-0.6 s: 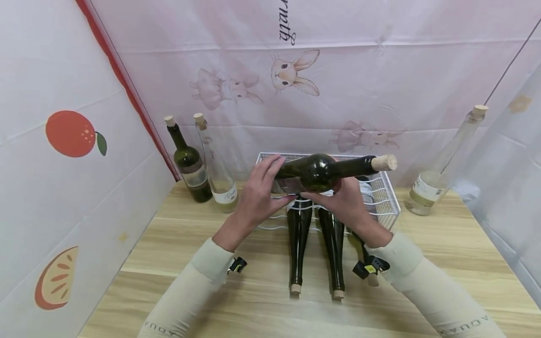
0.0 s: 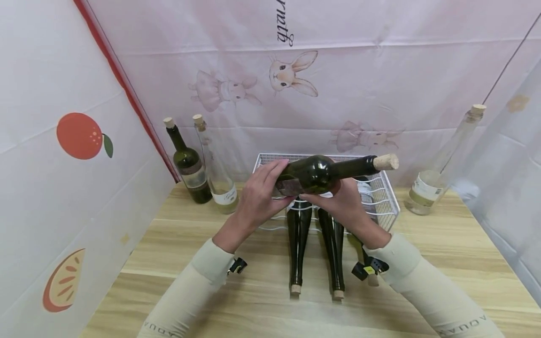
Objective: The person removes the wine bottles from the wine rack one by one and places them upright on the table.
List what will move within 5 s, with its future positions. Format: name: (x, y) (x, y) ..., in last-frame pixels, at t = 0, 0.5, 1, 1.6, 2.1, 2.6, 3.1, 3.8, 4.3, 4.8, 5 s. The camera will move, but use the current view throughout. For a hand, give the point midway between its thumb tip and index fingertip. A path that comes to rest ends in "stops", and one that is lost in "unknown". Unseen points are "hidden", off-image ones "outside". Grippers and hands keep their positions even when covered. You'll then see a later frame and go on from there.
dark green wine bottle with dark label: (320, 174) (320, 176) (319, 182) (301, 170) (287, 166) (264, 161) (247, 160) (231, 162) (217, 164) (208, 168) (203, 168)
left hand: (287, 179) (287, 180) (283, 182) (269, 178) (260, 176) (243, 175) (231, 177) (219, 181) (209, 184) (201, 188) (197, 188)
right hand: (303, 179) (302, 182) (301, 187) (314, 188) (326, 190) (352, 187) (379, 184) (387, 190) stops

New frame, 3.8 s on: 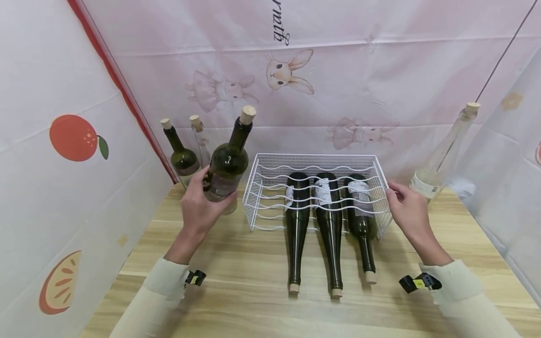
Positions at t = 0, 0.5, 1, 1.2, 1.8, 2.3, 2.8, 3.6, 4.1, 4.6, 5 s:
dark green wine bottle with dark label: (230, 161) (216, 164) (206, 168) (201, 169) (183, 171) (181, 174) (182, 177) (177, 180) (173, 183) stops
left hand: (219, 180) (208, 184) (200, 188) (196, 188) (186, 189) (184, 191) (186, 193) (183, 196) (178, 197) stops

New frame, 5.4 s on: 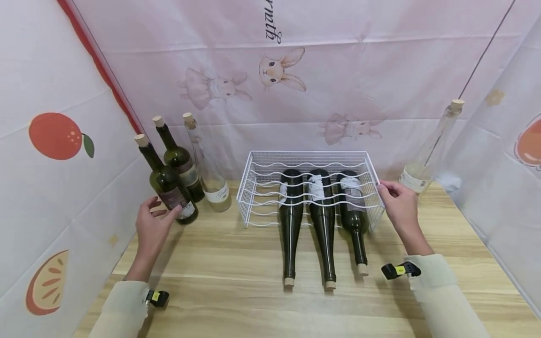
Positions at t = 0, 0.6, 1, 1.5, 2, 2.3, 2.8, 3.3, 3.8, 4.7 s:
left hand: (165, 201) (200, 212) (227, 219) (247, 224) (268, 231) (275, 233) (284, 236) (289, 239) (291, 240) (291, 243)

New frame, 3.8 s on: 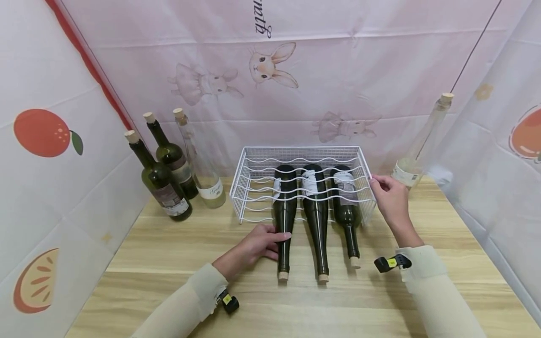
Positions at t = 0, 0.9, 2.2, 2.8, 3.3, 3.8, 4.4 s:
tapered green wine bottle with white label: (285, 215) (284, 215) (280, 218) (276, 220) (272, 222) (267, 223) (260, 223)
left hand: (285, 235) (284, 239) (276, 240) (270, 244) (263, 246) (257, 249) (244, 246)

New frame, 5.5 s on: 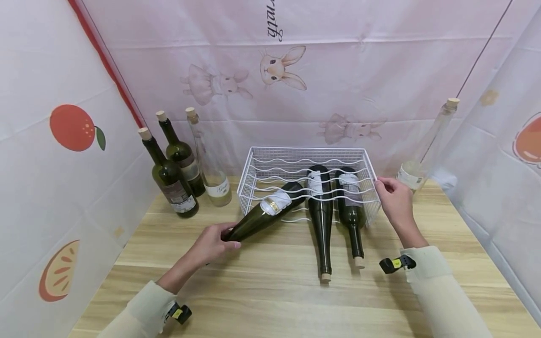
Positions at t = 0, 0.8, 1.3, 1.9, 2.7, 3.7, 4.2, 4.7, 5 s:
tapered green wine bottle with white label: (258, 219) (251, 219) (250, 221) (248, 222) (250, 229) (250, 232) (253, 235) (257, 234) (261, 234)
left hand: (236, 233) (228, 235) (226, 235) (223, 236) (222, 241) (221, 244) (223, 245) (226, 244) (229, 244)
right hand: (373, 180) (372, 179) (373, 179) (373, 180) (352, 190) (320, 209) (306, 219) (295, 226) (289, 228)

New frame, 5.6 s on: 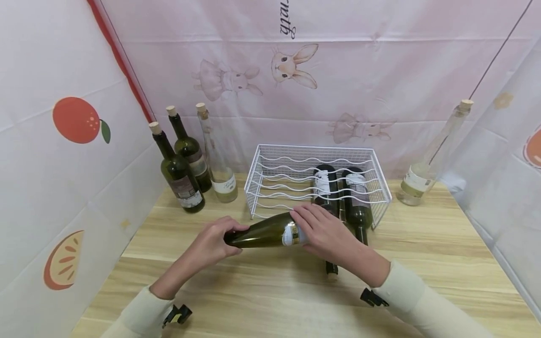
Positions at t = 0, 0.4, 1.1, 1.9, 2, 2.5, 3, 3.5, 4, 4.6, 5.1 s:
tapered green wine bottle with white label: (276, 231) (285, 231) (301, 226) (312, 216) (314, 216) (328, 208) (344, 198) (363, 189) (381, 184) (414, 177) (438, 180)
left hand: (242, 240) (250, 239) (265, 229) (254, 212) (252, 210) (245, 203) (255, 210) (276, 219) (287, 223) (298, 225) (305, 227)
right hand: (293, 229) (299, 216) (318, 215) (338, 213) (342, 211) (355, 209) (370, 207) (387, 203) (401, 199) (417, 202) (424, 206)

